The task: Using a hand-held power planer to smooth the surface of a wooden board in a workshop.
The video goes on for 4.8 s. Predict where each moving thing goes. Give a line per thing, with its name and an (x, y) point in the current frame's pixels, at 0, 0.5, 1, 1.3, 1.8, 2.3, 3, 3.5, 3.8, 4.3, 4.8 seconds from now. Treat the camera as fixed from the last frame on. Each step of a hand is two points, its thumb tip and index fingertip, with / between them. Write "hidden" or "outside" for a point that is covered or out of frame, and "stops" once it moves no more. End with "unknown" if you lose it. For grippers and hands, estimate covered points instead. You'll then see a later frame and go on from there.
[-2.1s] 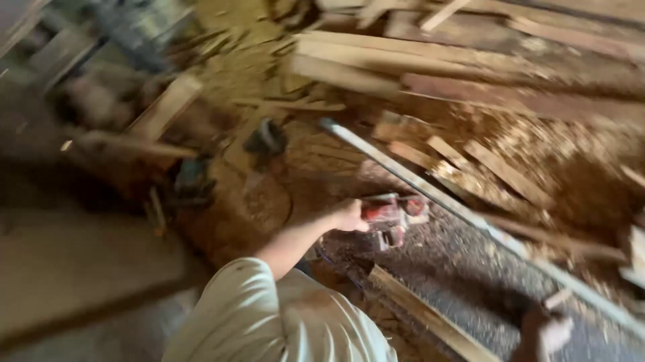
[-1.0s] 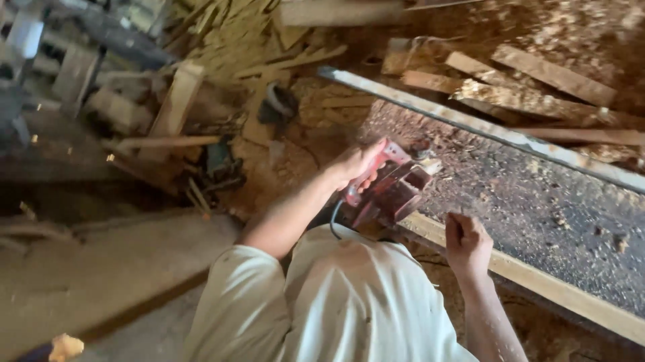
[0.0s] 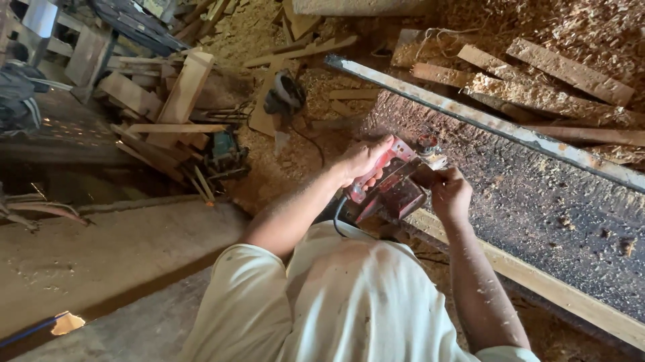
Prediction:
red power planer: (395, 181) (394, 177) (393, 176) (394, 176) (388, 174) (427, 148) (428, 142) (422, 145) (419, 148) (355, 91) (402, 138)
long pale wooden board: (539, 284) (539, 284) (539, 284) (539, 284) (539, 284) (539, 284) (627, 335) (533, 292) (515, 292) (494, 132) (385, 220)
short wooden stick: (427, 177) (439, 178) (444, 179) (441, 180) (461, 204) (634, 234) (620, 237) (620, 237) (620, 237) (620, 237) hidden
blue power cord: (337, 225) (338, 225) (334, 219) (332, 218) (341, 222) (347, 178) (343, 164) (343, 164) (343, 164) (343, 164) hidden
left hand: (392, 136)/(389, 167) (391, 129)/(389, 162) (388, 126)/(386, 160) (388, 125)/(386, 159) (385, 132)/(380, 160) (408, 144)/(405, 148) (420, 125)/(400, 136) (418, 128)/(398, 140) (418, 129)/(398, 139) (338, 75)/(337, 86) (351, 166)/(357, 166)
right hand: (438, 180)/(439, 176) (448, 179)/(445, 182) (440, 184)/(443, 189) (438, 183)/(441, 188) (473, 207)/(477, 207) (591, 241)/(631, 244) (439, 221)/(461, 251) (380, 206)/(386, 219) (372, 210)/(375, 222) (343, 166)/(367, 190) (371, 201)/(378, 219)

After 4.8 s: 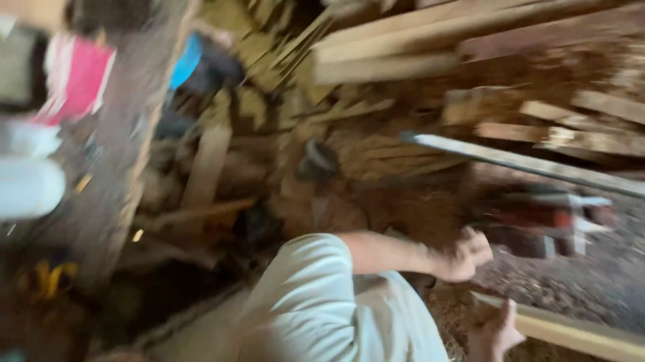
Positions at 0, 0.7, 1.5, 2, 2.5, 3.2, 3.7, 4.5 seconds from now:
long pale wooden board: (574, 336) (528, 308) (536, 307) (541, 315) (541, 311) (552, 314) (550, 313) (573, 329)
left hand: (476, 260)/(487, 261) (415, 266)/(420, 265) (448, 287)/(446, 283) (451, 283)/(450, 282) (453, 282)/(450, 284) (477, 322)/(500, 294) (487, 324)/(480, 308) (477, 315)/(482, 302)
right hand: (508, 295)/(509, 309) (493, 308)/(495, 314) (478, 305)/(499, 306) (478, 328)/(500, 309) (500, 302)/(495, 325) (516, 301)/(509, 307) (511, 296)/(534, 309) (505, 312)/(492, 293)

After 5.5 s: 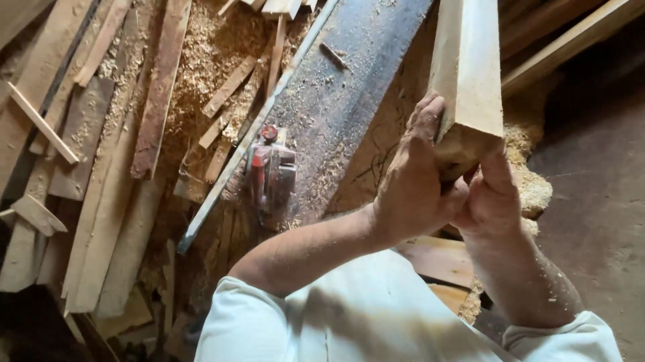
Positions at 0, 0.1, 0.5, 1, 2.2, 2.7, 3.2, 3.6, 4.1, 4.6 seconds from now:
red power planer: (272, 173) (272, 173) (272, 173) (272, 173) (318, 230) (351, 157) (356, 135) (309, 223) (355, 129) (327, 217)
long pale wooden board: (469, 55) (468, 54) (429, 68) (385, 77) (365, 110) stops
left hand: (481, 183)/(428, 100) (457, 181)/(441, 106) (378, 209)/(373, 169) (327, 197)/(323, 200) (308, 243)/(307, 260) (345, 160)/(344, 181) (351, 136)/(349, 156) (296, 233)/(298, 252) (348, 126)/(352, 148) (316, 224)/(320, 243)
right hand: (491, 153)/(433, 140) (501, 148)/(432, 136) (402, 173)/(396, 174) (359, 182)/(349, 191) (358, 259)/(365, 254) (395, 250)/(401, 253) (408, 244)/(414, 245) (390, 243)/(396, 241) (409, 245)/(414, 243) (388, 258)/(393, 255)

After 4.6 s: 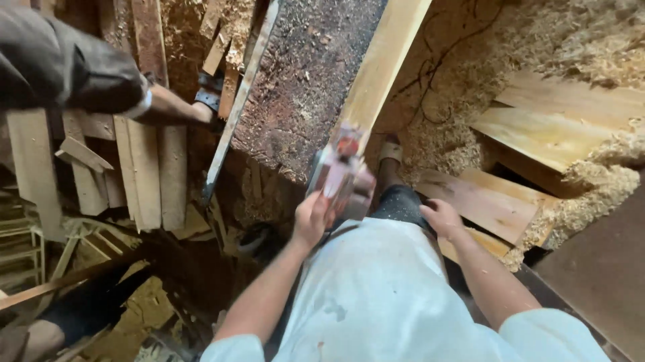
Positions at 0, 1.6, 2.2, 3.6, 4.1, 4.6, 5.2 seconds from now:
red power planer: (341, 179) outside outside (315, 184) (396, 16) outside outside
blue power cord: hidden (459, 95) outside (397, 216) (447, 145) outside outside
left hand: (323, 195)/(330, 213) outside outside (298, 199)/(303, 214) (375, 19)/(375, 52) outside outside
right hand: (419, 206)/(427, 200) (503, 156)/(508, 169) (577, 89)/(571, 94) (461, 153)/(460, 166) (533, 73)/(520, 66) outside outside

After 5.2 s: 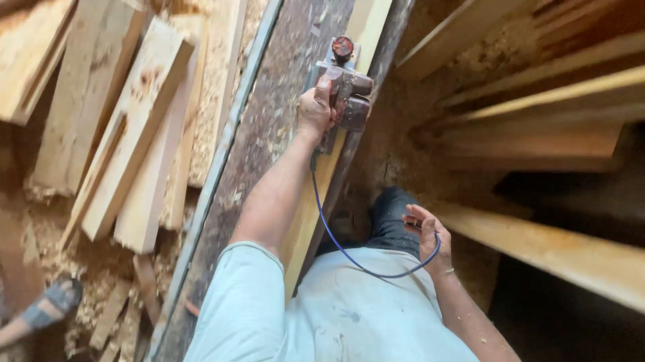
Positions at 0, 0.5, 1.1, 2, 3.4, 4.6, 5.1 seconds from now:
red power planer: (341, 93) outside outside (284, 292) outside (278, 304) (338, 127)
blue power cord: (373, 275) (401, 128) (447, 64) (394, 290) outside outside (341, 328)
left hand: (329, 79)/(334, 102) outside outside (291, 303)/(283, 300) outside (266, 322)/(264, 315) (334, 143)/(331, 137)
right hand: (432, 217)/(414, 206) (443, 79)/(429, 85) (490, 90)/(475, 97) (414, 239)/(408, 249) outside outside (391, 264)/(377, 247)

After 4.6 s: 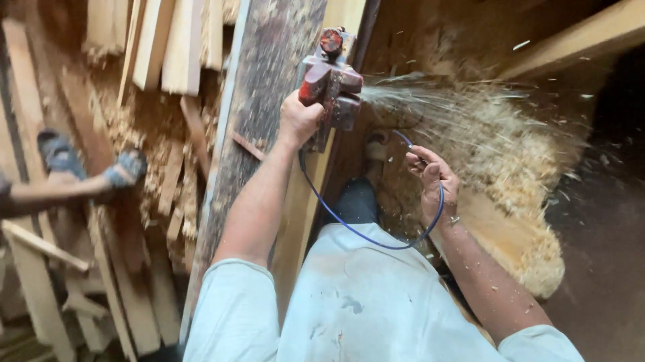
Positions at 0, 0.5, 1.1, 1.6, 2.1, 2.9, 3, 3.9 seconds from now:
red power planer: (329, 84) outside outside outside outside outside outside outside
long pale wooden board: (314, 171) (314, 171) (314, 171) (314, 171) (314, 171) (314, 171) (314, 171) outside
blue power cord: (383, 245) (404, 60) outside outside outside outside outside hidden
left hand: (317, 105)/(315, 103) outside outside outside unknown
right hand: (435, 165)/(420, 149) outside outside outside outside outside outside outside

